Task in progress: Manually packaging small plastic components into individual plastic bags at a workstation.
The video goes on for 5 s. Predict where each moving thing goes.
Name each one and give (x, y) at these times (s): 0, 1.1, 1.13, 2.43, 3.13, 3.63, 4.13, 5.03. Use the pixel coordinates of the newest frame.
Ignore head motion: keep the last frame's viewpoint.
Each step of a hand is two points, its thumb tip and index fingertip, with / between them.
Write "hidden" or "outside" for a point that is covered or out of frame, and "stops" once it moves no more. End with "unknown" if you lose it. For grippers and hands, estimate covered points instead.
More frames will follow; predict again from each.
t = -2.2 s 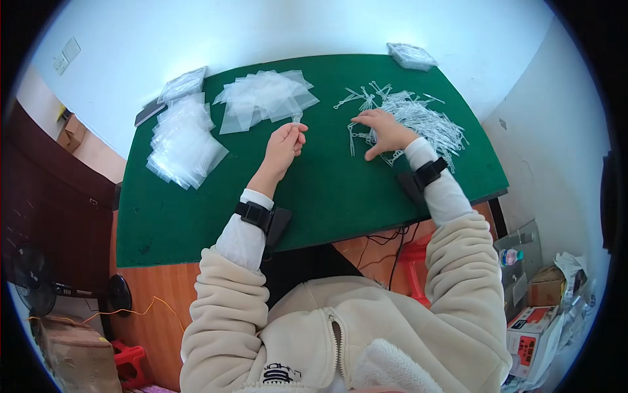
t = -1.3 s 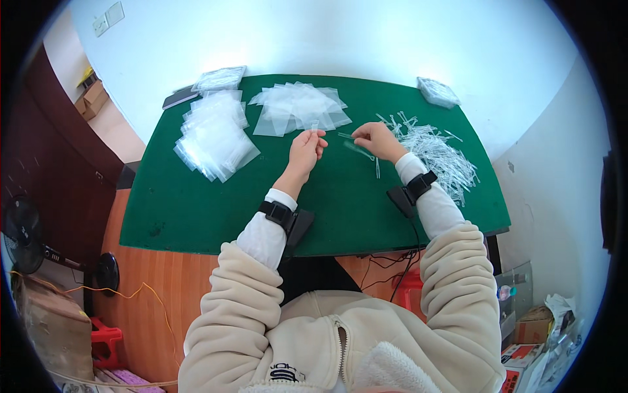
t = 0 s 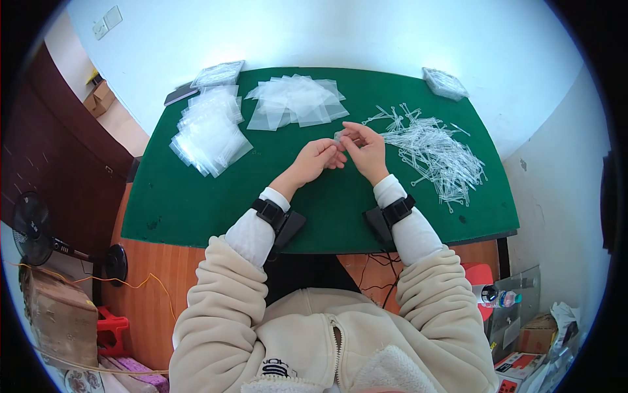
bundle of clear plastic pins: (338, 141) (341, 137) (342, 137) (338, 138) (309, 126) (323, 133) (337, 140) (341, 139)
clear plastic looped pin: hidden hidden hidden hidden (348, 148) (331, 153) hidden hidden
left hand: (336, 149)/(344, 151) (338, 144)/(347, 152) (338, 144)/(348, 151) (336, 143)/(345, 150) (312, 131)/(318, 136) (320, 140)/(325, 146) (333, 147)/(341, 153) (340, 150)/(345, 157)
right hand: (343, 139)/(342, 128) (344, 140)/(343, 141) (344, 140)/(343, 141) (342, 142)/(340, 142) (357, 147)/(359, 146) (339, 150)/(338, 148) (342, 141)/(344, 122) (340, 144)/(342, 146)

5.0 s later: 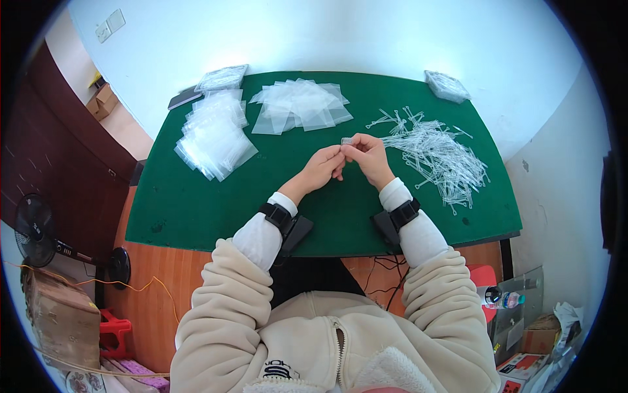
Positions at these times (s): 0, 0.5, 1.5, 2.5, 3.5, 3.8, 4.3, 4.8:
bundle of clear plastic pins: (345, 143) (343, 140) (320, 133) (342, 144) (343, 151) stops
left hand: (344, 154)/(349, 162) (341, 147)/(346, 157) (322, 137)/(329, 144) (341, 156)/(345, 157) (344, 148)/(355, 154) stops
right hand: (344, 148)/(346, 150) (346, 143)/(346, 146) (371, 151)/(376, 149) (345, 148)/(345, 144) (350, 144)/(351, 145) (349, 146)/(349, 148) (348, 145)/(349, 148) (349, 144)/(346, 142)

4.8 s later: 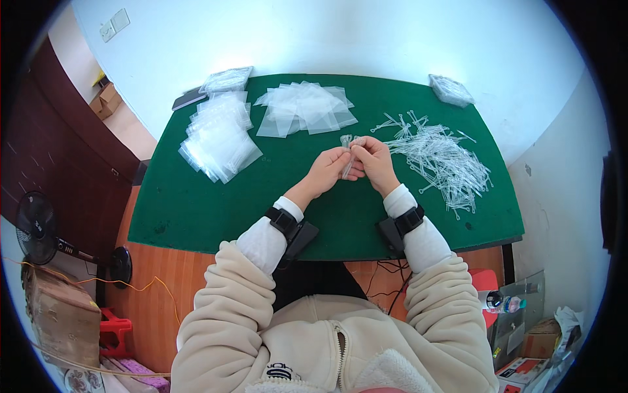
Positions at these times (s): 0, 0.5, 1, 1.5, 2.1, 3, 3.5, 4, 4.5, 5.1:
bundle of clear plastic pins: (348, 155) (346, 152) (349, 151) (343, 152) (335, 146) (348, 155) (345, 155) (345, 157) (338, 150) (344, 159)
clear plastic looped pin: hidden hidden hidden (384, 146) (365, 140) hidden hidden hidden hidden hidden
clear plastic looped pin: hidden hidden hidden hidden hidden hidden hidden (382, 146) (365, 136) (355, 156)
left hand: (349, 153)/(360, 160) (346, 149)/(357, 156) (348, 154)/(357, 161) (343, 160)/(348, 163) (339, 151)/(345, 153) (351, 162)/(359, 166) (346, 165)/(350, 168) (347, 165)/(350, 170) (343, 153)/(349, 157) (349, 160)/(355, 166)
right hand: (354, 148)/(352, 147) (356, 145)/(350, 142) (355, 150)/(351, 144) (384, 145)/(381, 143) (370, 146)/(368, 140) (354, 149)/(352, 141) (352, 153)/(349, 146) (394, 146)/(392, 141) (371, 144)/(368, 139) (357, 151)/(357, 133)

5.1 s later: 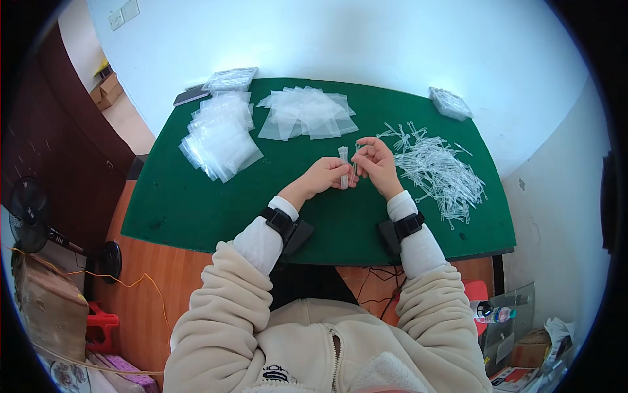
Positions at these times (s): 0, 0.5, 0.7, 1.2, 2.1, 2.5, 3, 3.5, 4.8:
bundle of clear plastic pins: (343, 166) (349, 160) (349, 162) (301, 134) (310, 140) (312, 141) (323, 147) (346, 191) (332, 159)
clear zip bag: hidden hidden hidden (321, 129) (338, 164) (336, 160) (343, 176) (340, 216) (335, 160)
left hand: (348, 167)/(354, 173) (352, 170)/(357, 172) (348, 170)/(351, 171) (295, 125)/(302, 124) (304, 128)/(311, 129) (311, 133)/(317, 134) (327, 144)/(335, 149) (351, 182)/(353, 189) (322, 140)/(321, 141)
right hand: (357, 158)/(357, 140) (354, 160)/(354, 147) (352, 163)/(351, 152) (316, 147)/(317, 126) (326, 176)/(325, 142) (327, 169)/(338, 133) (333, 160)/(344, 132) (341, 164)/(346, 168) (353, 150)/(353, 158)

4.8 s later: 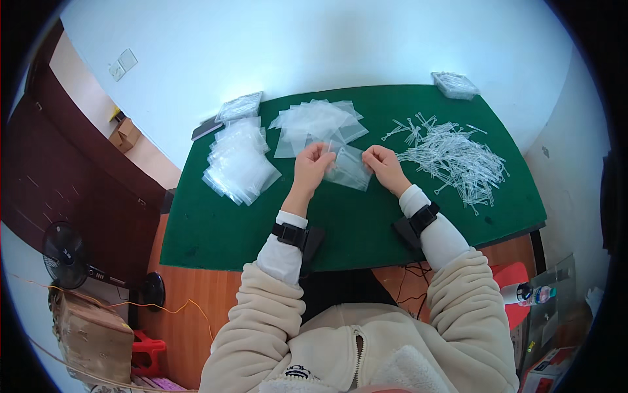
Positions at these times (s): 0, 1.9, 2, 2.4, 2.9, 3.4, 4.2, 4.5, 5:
bundle of clear plastic pins: (345, 167) (371, 193) (372, 192) (373, 192) (372, 192) (361, 202) (372, 199) (367, 204) (366, 204)
clear zip bag: (348, 167) (369, 189) (370, 188) (371, 187) (369, 186) (360, 197) (369, 195) (365, 200) (364, 199)
left hand: (332, 150)/(332, 151) (356, 173)/(355, 175) (356, 173)/(355, 173) (352, 173)/(351, 173) (350, 173)/(349, 173) (353, 176)/(351, 175) stops
right hand: (364, 154)/(366, 162) (363, 163)/(366, 169) (365, 161)/(368, 166) (366, 167)/(368, 165) (371, 169)/(372, 166) (366, 173)/(368, 170) (371, 173)/(373, 171) (365, 176)/(368, 174) (369, 174)/(372, 172)

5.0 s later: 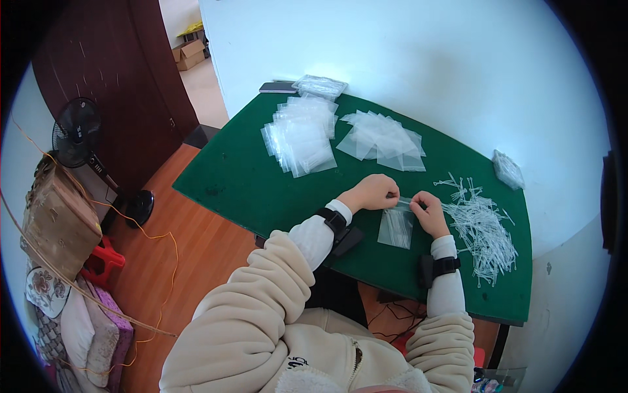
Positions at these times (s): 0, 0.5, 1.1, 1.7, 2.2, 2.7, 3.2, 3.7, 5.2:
bundle of clear plastic pins: (396, 229) (396, 228) (388, 232) (402, 237) (401, 228) (397, 233) (409, 199) (417, 201) (418, 194)
clear zip bag: (396, 224) (396, 223) (388, 228) (403, 233) (402, 224) (398, 229) (409, 196) (414, 196) (417, 193)
left hand: (395, 202)/(393, 200) (396, 201)/(394, 198) (396, 206)/(395, 203) (399, 209)/(397, 207) (395, 201)/(394, 199) (400, 209)/(397, 206) (400, 180)/(396, 182) (405, 187)/(399, 190) (408, 182)/(402, 185)
right hand: (412, 204)/(414, 204) (411, 205)/(414, 206) (406, 207)/(409, 209) (405, 208)/(408, 207) (417, 205)/(419, 206) (406, 205)/(409, 207) (423, 192)/(423, 198) (436, 186)/(434, 197) (433, 191)/(429, 196)

